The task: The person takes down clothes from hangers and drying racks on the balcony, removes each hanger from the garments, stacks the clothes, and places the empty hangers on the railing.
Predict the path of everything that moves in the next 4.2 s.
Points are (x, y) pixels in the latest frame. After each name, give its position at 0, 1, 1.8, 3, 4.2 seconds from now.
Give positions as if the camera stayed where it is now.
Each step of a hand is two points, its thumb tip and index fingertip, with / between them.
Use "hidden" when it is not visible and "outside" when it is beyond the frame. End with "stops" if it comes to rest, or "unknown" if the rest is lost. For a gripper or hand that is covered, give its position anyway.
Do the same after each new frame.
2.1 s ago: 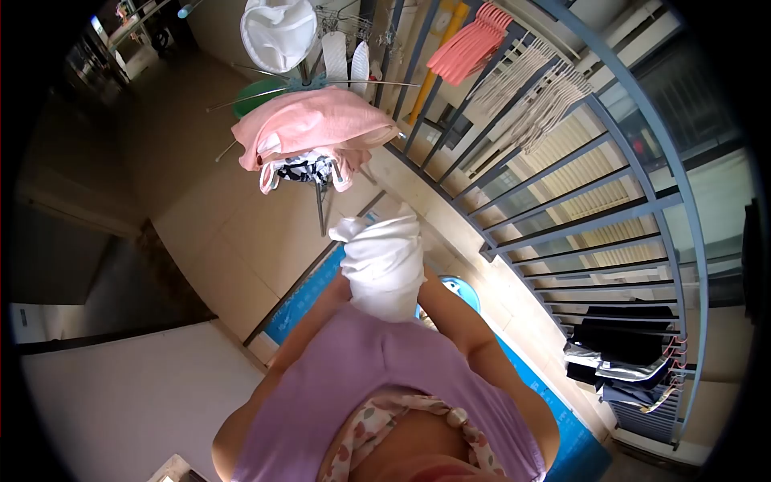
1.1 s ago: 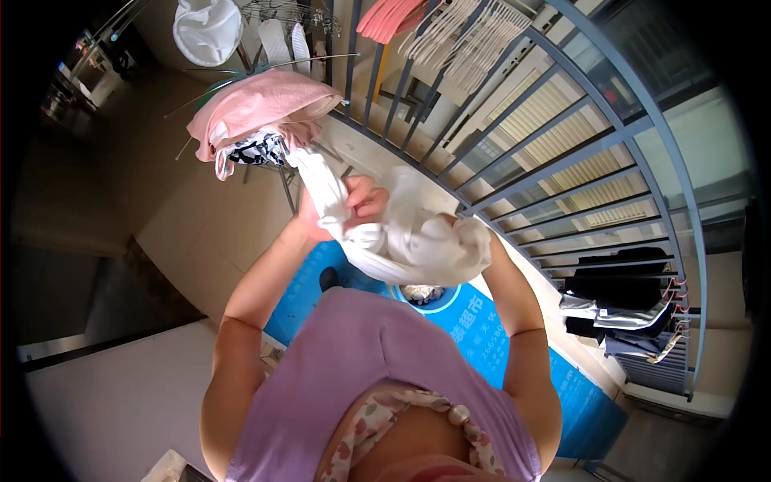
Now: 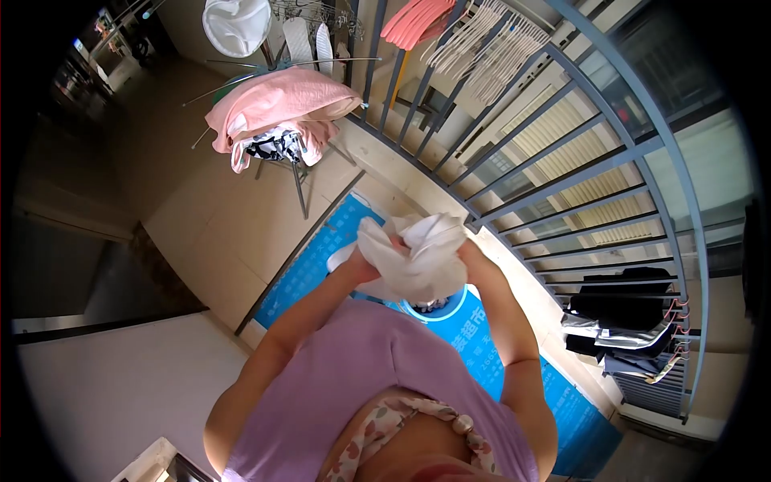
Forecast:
white garment: (412, 257) (408, 246) (382, 190) (421, 227) (436, 221)
left hand: (385, 232)/(404, 233) (396, 196)/(416, 214) (332, 165)/(365, 160) (379, 182)/(401, 189) (347, 227)/(371, 216)
right hand: (430, 238)/(416, 233) (462, 237)/(452, 234) (427, 219)/(432, 188) (485, 174)/(475, 180) (514, 276)/(517, 264)

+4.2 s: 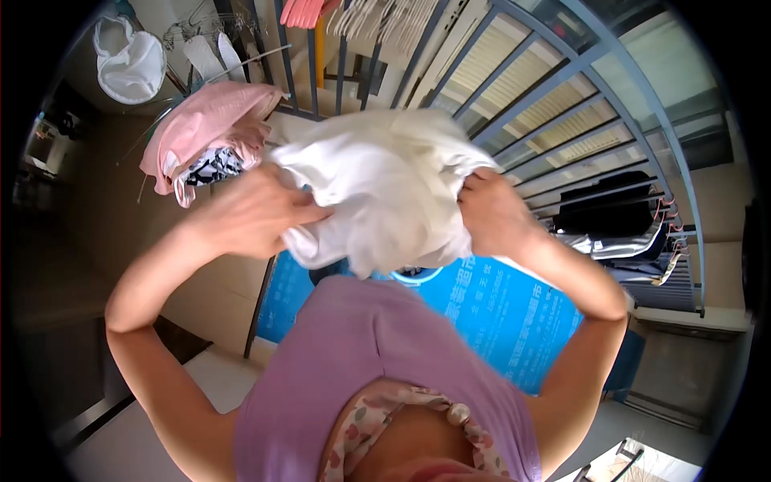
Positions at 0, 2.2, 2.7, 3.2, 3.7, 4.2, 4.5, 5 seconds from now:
white garment: (383, 190) hidden (266, 172) (182, 115) (205, 109) stops
black shirt with white stripes: (605, 205) (605, 205) (605, 205) (605, 205) (605, 205) (605, 205) (605, 205) (631, 211)

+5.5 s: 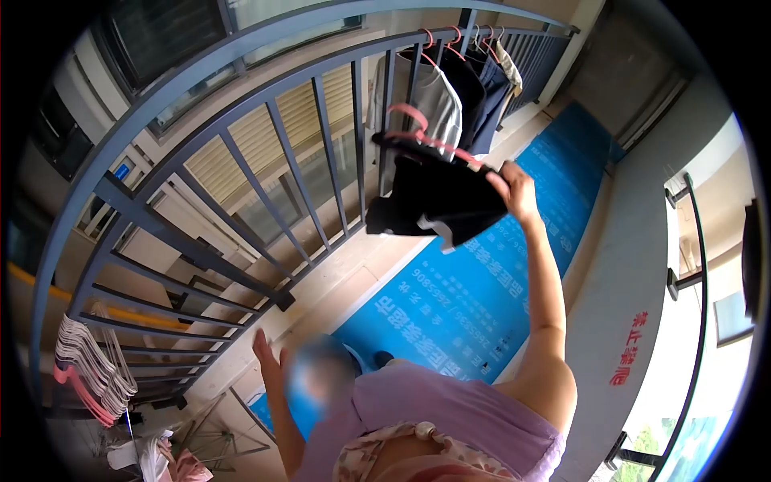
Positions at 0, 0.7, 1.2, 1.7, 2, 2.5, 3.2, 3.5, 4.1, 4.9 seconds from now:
black shirt with white stripes: (436, 195) (336, 348) (291, 442) outside outside outside outside (215, 473) (226, 447) (205, 432)
pink plastic hanger: (428, 140) (274, 381) outside outside hidden (73, 426) (91, 433) stops
left hand: (283, 349)/(261, 330) (257, 417)/(249, 423) outside outside outside outside outside outside outside outside
right hand: (489, 176)/(504, 178) (315, 307)/(334, 277) (259, 444)/(248, 431) unknown

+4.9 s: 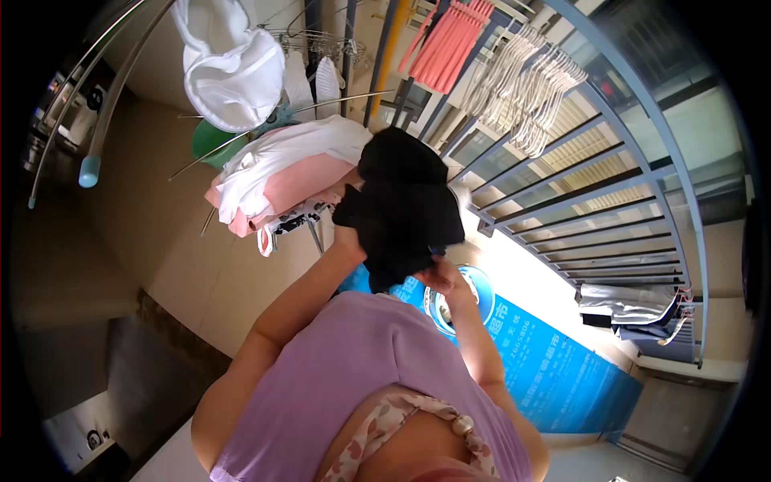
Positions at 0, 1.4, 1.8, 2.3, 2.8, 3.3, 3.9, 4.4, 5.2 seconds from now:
black shirt with white stripes: (401, 207) (432, 230) (439, 234) (438, 239) (463, 167) (461, 220) (479, 229) (423, 248) (416, 253)
left hand: (355, 182)/(381, 171) (390, 190)/(424, 191) (410, 192)/(434, 194) (405, 167)/(413, 151) (378, 212)/(387, 200) (408, 248)/(412, 241) (504, 203)/(517, 204) (487, 268)/(496, 259) (426, 268)/(407, 244)
right hand: (425, 252)/(416, 247) (468, 221)/(454, 209) (500, 200)/(487, 194) (484, 232)/(474, 230) (535, 248)/(547, 237) (494, 262)/(499, 263) (536, 233)/(534, 230) (444, 237)/(432, 229) (436, 265)/(429, 246)

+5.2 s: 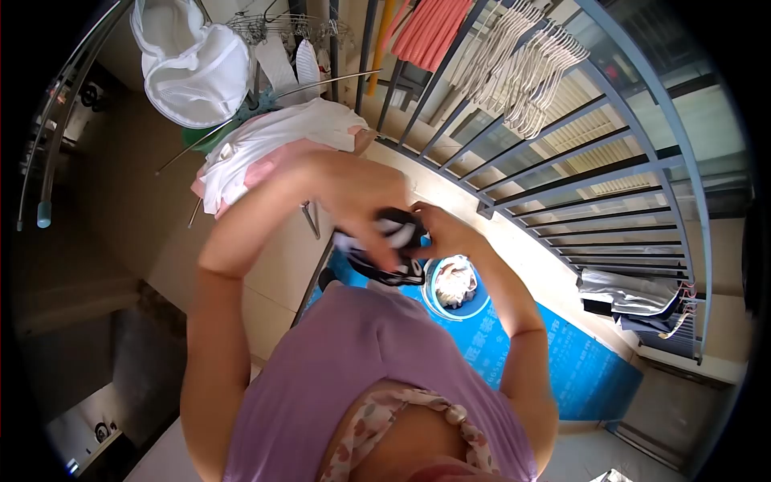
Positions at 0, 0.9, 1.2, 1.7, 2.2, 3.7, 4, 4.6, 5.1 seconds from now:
black shirt with white stripes: (385, 247) (436, 220) (416, 234) (372, 212) (266, 74) (281, 131) (270, 115) (230, 72) (274, 130)
white checked cloth: (292, 67) (292, 67) (292, 67) (292, 67) (292, 67) (296, 62) (291, 59) (286, 86) (280, 142)
left hand: (383, 270)/(365, 241) (426, 189)/(429, 190) (413, 220)/(412, 231) (350, 208)/(349, 217) (301, 119)/(280, 108) (297, 74)/(292, 73) (298, 68)/(297, 68) (297, 94)/(296, 84) (231, 164)/(232, 155)
right hand: (414, 257)/(407, 236) (369, 219)/(364, 204) (375, 216)/(368, 216) (357, 235)/(350, 219) (340, 73)/(346, 63) (272, 35)/(279, 39) (273, 25)/(267, 36) (344, 47)/(303, 75) (357, 131)/(348, 122)

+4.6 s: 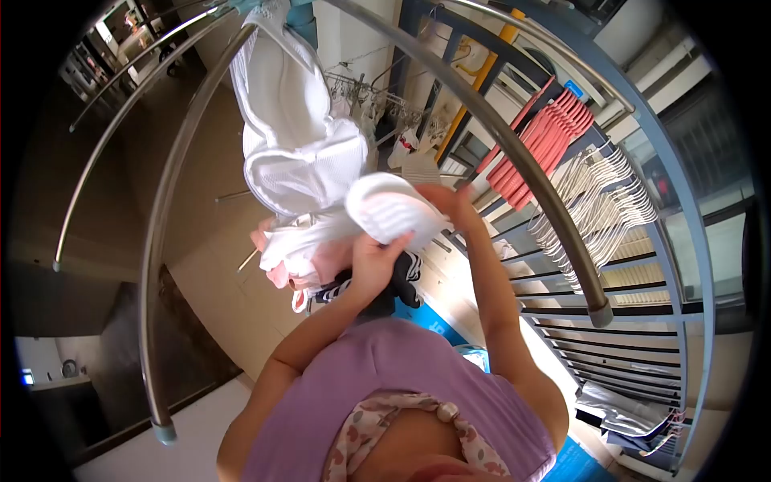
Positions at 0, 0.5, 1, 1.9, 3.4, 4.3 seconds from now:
black shirt with white stripes: (392, 283) (423, 364) (358, 365) (356, 468) (393, 252) (531, 440)
white checked cloth: (395, 211) (374, 270) (340, 225) (365, 248) hidden hidden
left hand: (407, 233)/(408, 219) (325, 285)/(322, 264) (281, 297)/(286, 283) outside (325, 240)/(315, 214) (531, 463)/(533, 462)
right hand: (463, 191)/(408, 192) (445, 274)/(436, 255) (373, 221)/(369, 181) (395, 365)/(368, 354) (392, 244)/(404, 216) (479, 472)/(482, 467)

